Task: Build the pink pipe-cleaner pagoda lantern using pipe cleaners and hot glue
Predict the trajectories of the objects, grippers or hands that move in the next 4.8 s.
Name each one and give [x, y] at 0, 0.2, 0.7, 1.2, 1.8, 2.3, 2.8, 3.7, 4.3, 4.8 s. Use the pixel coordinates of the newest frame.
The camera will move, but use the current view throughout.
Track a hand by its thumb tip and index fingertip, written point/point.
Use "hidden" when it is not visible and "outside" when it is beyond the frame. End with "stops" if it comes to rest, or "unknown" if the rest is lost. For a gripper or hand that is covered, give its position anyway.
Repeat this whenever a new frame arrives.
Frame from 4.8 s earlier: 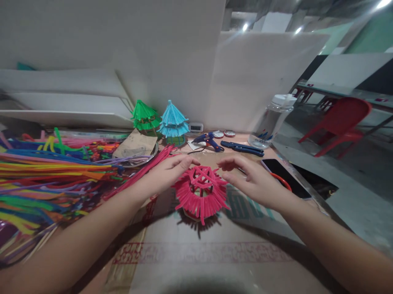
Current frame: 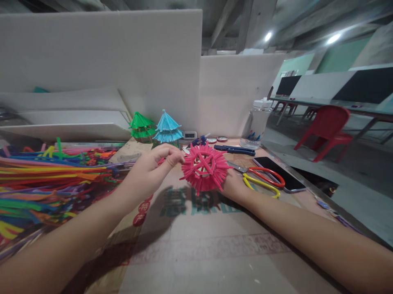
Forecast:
pink pipe-cleaner pagoda lantern: hidden [204, 168] [199, 173] [203, 174] [204, 175] [202, 175] [196, 174] [197, 174] [199, 171] [199, 170]
left hand: [182, 156]/[181, 165] [186, 159]/[178, 164] [199, 159]/[201, 150] [204, 162]/[207, 155] [203, 161]/[205, 159] [204, 161]/[207, 150] [198, 150]/[184, 152] [182, 143]/[176, 143] [171, 138]/[166, 142] [176, 138]/[165, 150]

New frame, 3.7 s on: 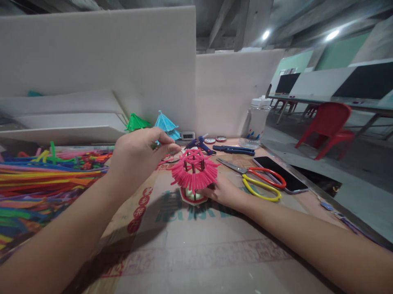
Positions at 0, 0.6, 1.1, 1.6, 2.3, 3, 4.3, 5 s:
left hand: [176, 144]/[170, 145] [165, 139]/[161, 144] [170, 140]/[159, 153] [174, 137]/[162, 150] [180, 149]/[182, 146] [174, 148]/[182, 145] [196, 155]/[196, 143] [183, 141]/[182, 131]
right hand: [195, 190]/[191, 181] [213, 195]/[204, 179] [216, 144]/[216, 148] [212, 145]/[211, 148] [206, 152]/[208, 157] [241, 114]/[244, 124] [193, 163]/[188, 163] [223, 125]/[228, 140]

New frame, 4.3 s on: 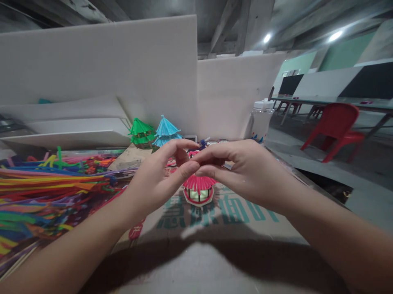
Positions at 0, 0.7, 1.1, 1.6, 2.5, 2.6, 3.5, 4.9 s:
left hand: [198, 161]/[197, 149] [185, 147]/[183, 136] [194, 169]/[189, 143] [197, 170]/[195, 147] stops
right hand: [195, 169]/[189, 169] [224, 130]/[230, 145] [213, 161]/[209, 159] [209, 153]/[211, 159] [213, 159]/[204, 163] [213, 158]/[205, 162] [213, 160]/[206, 164] [234, 156]/[227, 155]

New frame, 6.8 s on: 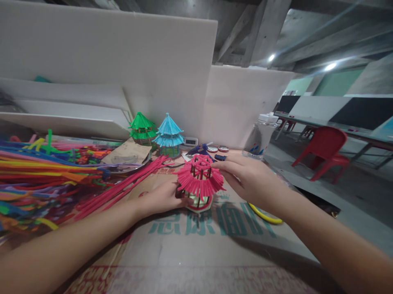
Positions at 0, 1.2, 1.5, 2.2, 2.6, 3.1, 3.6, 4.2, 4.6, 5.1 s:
scissors with red and yellow handles: [257, 207] [262, 168] [238, 147] [235, 163] [232, 165] [233, 165] [234, 166] [238, 178] [239, 182] [239, 182]
right hand: [224, 170]/[211, 168] [253, 175]/[253, 163] [234, 154]/[234, 140] [228, 171]/[234, 162] [227, 172]/[231, 163] [227, 172]/[231, 164] [229, 172]/[231, 166] [235, 180]/[230, 171] [232, 153]/[228, 156] [221, 163]/[213, 163]

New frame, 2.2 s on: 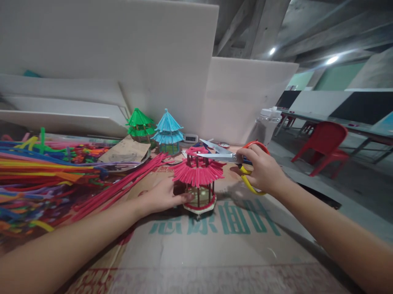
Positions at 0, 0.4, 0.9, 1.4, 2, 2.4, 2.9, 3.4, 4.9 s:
scissors with red and yellow handles: [238, 160] [236, 162] [236, 162] [237, 163] [240, 175] [244, 182] stops
right hand: [230, 168]/[236, 159] [229, 169]/[233, 160] [229, 169]/[233, 162] [231, 170]/[233, 163] [237, 178]/[231, 168] [235, 150]/[231, 153] [224, 161]/[215, 160] [224, 164]/[220, 171] [235, 145]/[242, 149]

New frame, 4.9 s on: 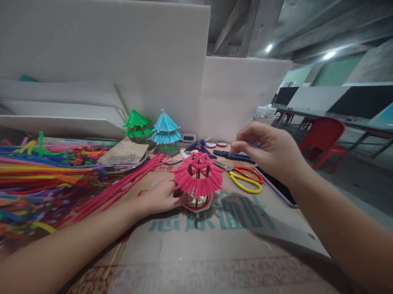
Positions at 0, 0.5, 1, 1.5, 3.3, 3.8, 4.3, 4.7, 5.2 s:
left hand: [194, 199]/[190, 193] [194, 199]/[193, 190] [194, 200]/[191, 192] [193, 198]/[194, 190] [203, 185]/[209, 173] unknown
right hand: [229, 142]/[236, 147] [222, 160]/[214, 165] [221, 161]/[212, 165] [222, 158]/[212, 162] [223, 159]/[246, 171] [218, 179]/[204, 185] [220, 174]/[204, 176] [227, 158]/[218, 163] [228, 155]/[217, 158]

